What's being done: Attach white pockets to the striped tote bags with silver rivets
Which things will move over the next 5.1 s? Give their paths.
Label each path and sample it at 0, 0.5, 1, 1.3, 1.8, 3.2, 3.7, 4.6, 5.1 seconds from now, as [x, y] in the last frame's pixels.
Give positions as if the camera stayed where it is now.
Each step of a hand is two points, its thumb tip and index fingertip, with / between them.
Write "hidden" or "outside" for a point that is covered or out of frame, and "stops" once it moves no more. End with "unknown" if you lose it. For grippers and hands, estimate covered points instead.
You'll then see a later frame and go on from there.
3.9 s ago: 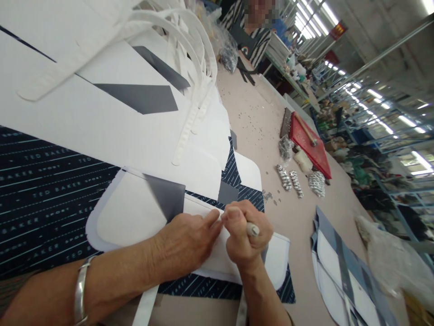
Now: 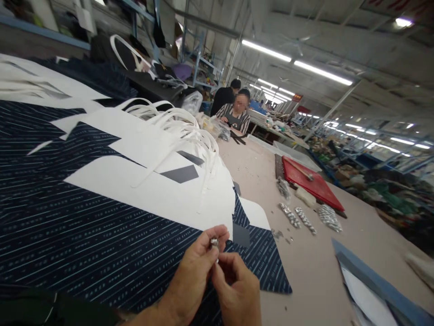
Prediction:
white and navy striped bag panel with handle: [139, 213] [151, 214] [151, 233] [180, 276] [180, 306] [212, 270] [210, 277] [218, 278] [218, 278]
bunch of silver rivets: [214, 243] hidden hidden hidden hidden hidden hidden [195, 294] [203, 271]
small silver rivet: [217, 262] [223, 265] [229, 269] [231, 285] [212, 309] [235, 270] hidden hidden hidden
left hand: [221, 248]/[223, 230] [177, 196]/[181, 185] [175, 203]/[175, 197] [210, 234]/[204, 230] [218, 271]/[210, 262] [235, 258]/[230, 261] outside [187, 247]/[213, 250] [206, 262]/[215, 249]

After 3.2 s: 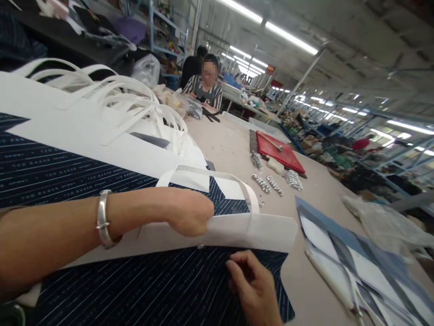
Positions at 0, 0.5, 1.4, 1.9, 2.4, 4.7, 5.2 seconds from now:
white and navy striped bag panel with handle: [180, 252] [187, 257] [182, 259] stops
cream-handled setting tool: [329, 276] [329, 276] [329, 276] [329, 276] [329, 276] [317, 248] [233, 233]
bunch of silver rivets: hidden hidden [157, 281] [167, 256] hidden hidden hidden
left hand: [202, 235]/[195, 240] [215, 290]/[226, 285] [142, 238]/[179, 233] [169, 247]/[180, 231] [192, 246]/[203, 242] unknown
right hand: [230, 263]/[230, 267] [289, 240]/[283, 242] [189, 277]/[181, 278] [173, 267]/[170, 272] [220, 240]/[222, 251] [312, 239]/[314, 241] [248, 210]/[245, 219]

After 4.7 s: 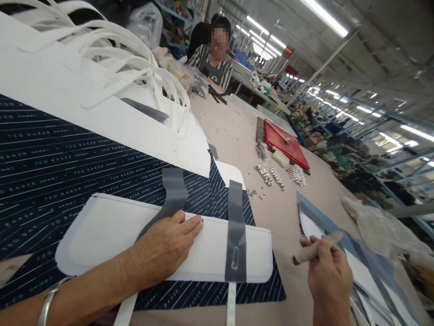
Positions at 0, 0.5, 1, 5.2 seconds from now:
cream-handled setting tool: [317, 248] [227, 222] [221, 221] hidden
right hand: [317, 241]/[317, 241] [251, 202]/[246, 212] [249, 201]/[242, 207] unknown

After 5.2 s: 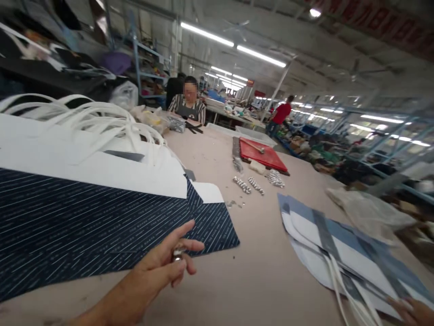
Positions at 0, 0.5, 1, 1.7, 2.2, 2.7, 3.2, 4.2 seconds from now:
white and navy striped bag panel with handle: [92, 184] [92, 184] [92, 184] [92, 184] [90, 185] [97, 203] [138, 287] [135, 291]
bunch of silver rivets: [178, 254] [165, 248] [147, 237] [135, 220] hidden hidden hidden hidden
small silver rivet: hidden hidden [153, 244] [143, 227] [162, 229] [181, 230] [175, 277] [165, 280]
left hand: [185, 257]/[189, 226] [167, 243]/[176, 223] [149, 231]/[157, 215] [144, 217]/[151, 206] [116, 175]/[126, 160] [135, 179]/[134, 173] [171, 239]/[166, 235] [163, 253]/[167, 261]

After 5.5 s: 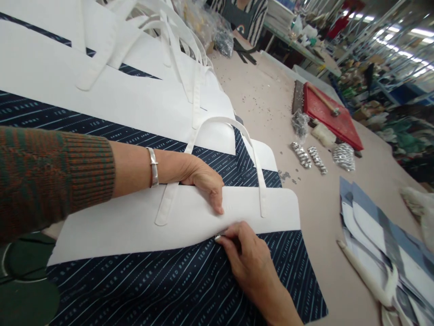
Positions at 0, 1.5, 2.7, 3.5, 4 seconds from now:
white and navy striped bag panel with handle: [186, 246] [190, 244] [186, 256] [189, 256] [190, 253]
small silver rivet: [218, 237] [219, 236] [223, 245] [223, 243] [221, 241]
left hand: [225, 218]/[216, 218] [226, 213]/[219, 217] [225, 210]/[220, 215] stops
right hand: [224, 237]/[224, 240] [225, 237]/[223, 243] [228, 246]/[224, 248] [229, 244]/[225, 247] [226, 244]/[229, 249]

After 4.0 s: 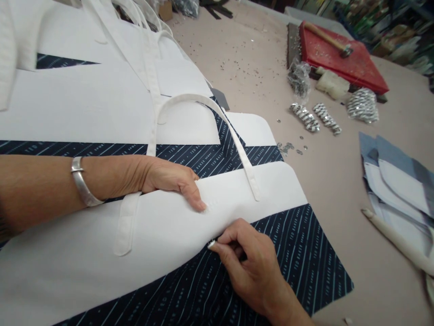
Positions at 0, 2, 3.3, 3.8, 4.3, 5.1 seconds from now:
white and navy striped bag panel with handle: [173, 267] [191, 191] stops
cream-handled setting tool: [397, 239] [397, 239] [397, 239] [397, 239] [397, 239] [381, 219]
right hand: [218, 246]/[221, 252] [261, 234]/[259, 223] [182, 216]/[183, 221] [213, 164]/[212, 171] [210, 164]/[208, 172] [359, 209]/[360, 203]

